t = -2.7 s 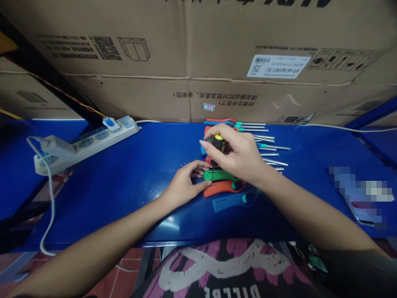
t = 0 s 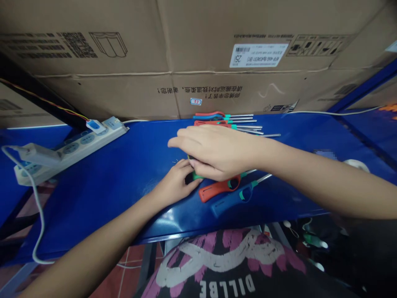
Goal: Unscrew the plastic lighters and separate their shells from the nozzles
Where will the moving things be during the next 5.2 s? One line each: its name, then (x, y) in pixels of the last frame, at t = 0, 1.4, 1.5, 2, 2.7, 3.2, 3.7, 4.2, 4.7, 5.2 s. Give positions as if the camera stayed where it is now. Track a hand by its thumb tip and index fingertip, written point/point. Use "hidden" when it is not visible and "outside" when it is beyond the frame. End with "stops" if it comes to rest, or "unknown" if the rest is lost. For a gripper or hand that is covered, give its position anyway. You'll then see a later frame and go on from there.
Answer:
right hand: (186, 161)/(176, 152) (193, 164)/(191, 158) (190, 163)/(194, 156) (189, 166)/(197, 165) (189, 166)/(193, 160) (189, 164)/(192, 161) (191, 163)/(193, 160) (192, 169)/(191, 164) (195, 171)/(189, 164) (195, 167)/(192, 159)

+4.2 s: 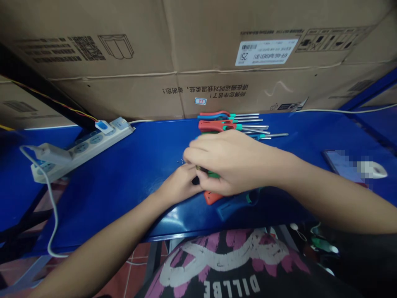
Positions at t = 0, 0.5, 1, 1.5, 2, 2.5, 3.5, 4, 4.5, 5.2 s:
black and yellow screwdriver: (200, 168) (199, 169) (202, 164) (225, 143) (256, 143) (247, 158) (214, 186) (215, 187) (211, 191) (206, 187)
left hand: (209, 182)/(214, 173) (209, 182)/(213, 173) (210, 182)/(213, 169) (211, 184)/(207, 178) (208, 178)/(206, 178) (213, 173)/(209, 172) (189, 154)/(186, 157) (189, 170)/(187, 164) (212, 198)/(213, 194) (214, 198)/(212, 192)
right hand: (198, 169)/(196, 164) (201, 171)/(195, 164) (201, 167)/(198, 160) (217, 151)/(216, 148) (249, 138)/(252, 143) (239, 154)/(242, 159) (201, 191)/(216, 183) (200, 193)/(216, 185) (195, 193)/(213, 189) (202, 195)/(195, 183)

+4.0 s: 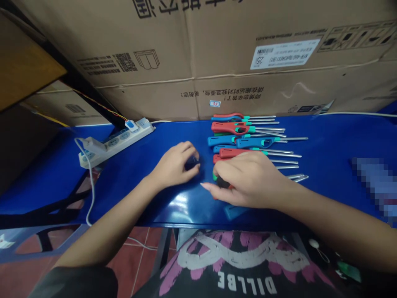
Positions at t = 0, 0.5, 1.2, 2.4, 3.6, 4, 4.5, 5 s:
black and yellow screwdriver: (222, 181) (217, 184) (213, 181) (214, 185) (220, 181) (218, 180) (222, 180) (223, 178)
left hand: (200, 166)/(199, 162) (219, 195)/(221, 191) (222, 196)/(220, 190) (220, 196)/(221, 192) (221, 196)/(218, 189) stops
right hand: (207, 185)/(223, 181) (203, 184)/(220, 184) (209, 187)/(204, 177) (214, 188)/(207, 177) (215, 184)/(211, 169) (215, 187)/(206, 172) (215, 185)/(213, 172) (218, 181)/(211, 169)

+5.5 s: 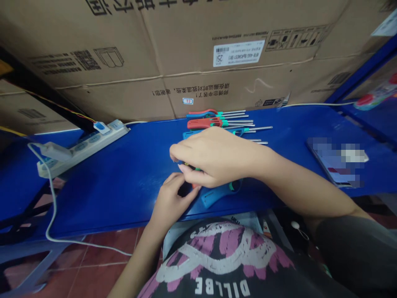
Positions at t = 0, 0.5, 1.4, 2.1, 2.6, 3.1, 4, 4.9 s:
black and yellow screwdriver: (189, 166) (184, 167) (208, 143) (228, 171) stops
left hand: (198, 186)/(195, 184) (198, 186)/(196, 183) (199, 186)/(197, 185) (200, 181)/(195, 183) (200, 179)/(193, 182) (198, 185)/(196, 183) (200, 180)/(192, 180) (182, 158)/(179, 163)
right hand: (183, 167)/(181, 161) (183, 172)/(180, 165) (191, 150)/(200, 150) (223, 181)/(229, 177) stops

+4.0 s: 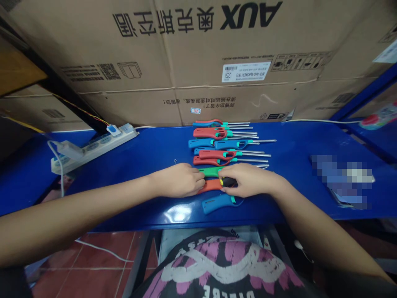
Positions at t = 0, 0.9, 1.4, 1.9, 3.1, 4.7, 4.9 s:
black and yellow screwdriver: (230, 182) (230, 181) (230, 182) (234, 168) (203, 185) (195, 189) (195, 194)
left hand: (203, 188)/(195, 188) (186, 165)/(183, 169) (173, 160)/(170, 165) (214, 216)/(212, 196) (208, 211)/(208, 200) stops
right hand: (225, 190)/(232, 186) (224, 190)/(231, 186) (224, 191)/(232, 187) (223, 171)/(219, 170) (193, 186)/(192, 181) (184, 194)/(192, 184) (185, 198)/(190, 188)

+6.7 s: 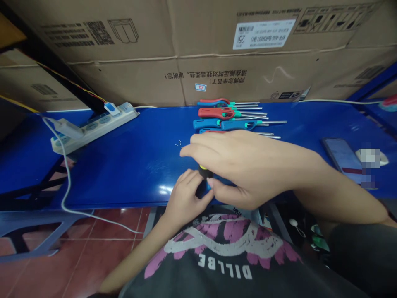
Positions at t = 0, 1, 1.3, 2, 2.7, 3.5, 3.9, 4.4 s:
black and yellow screwdriver: (205, 172) (207, 169) (208, 164) (209, 168) (210, 165) (217, 163) (262, 131) (248, 176)
right hand: (206, 179)/(198, 168) (202, 172)/(199, 168) (204, 167)/(200, 160) (203, 175)/(203, 165) (209, 172)/(206, 165) (212, 172)/(211, 171) (247, 138)/(247, 137) (241, 179)/(236, 175)

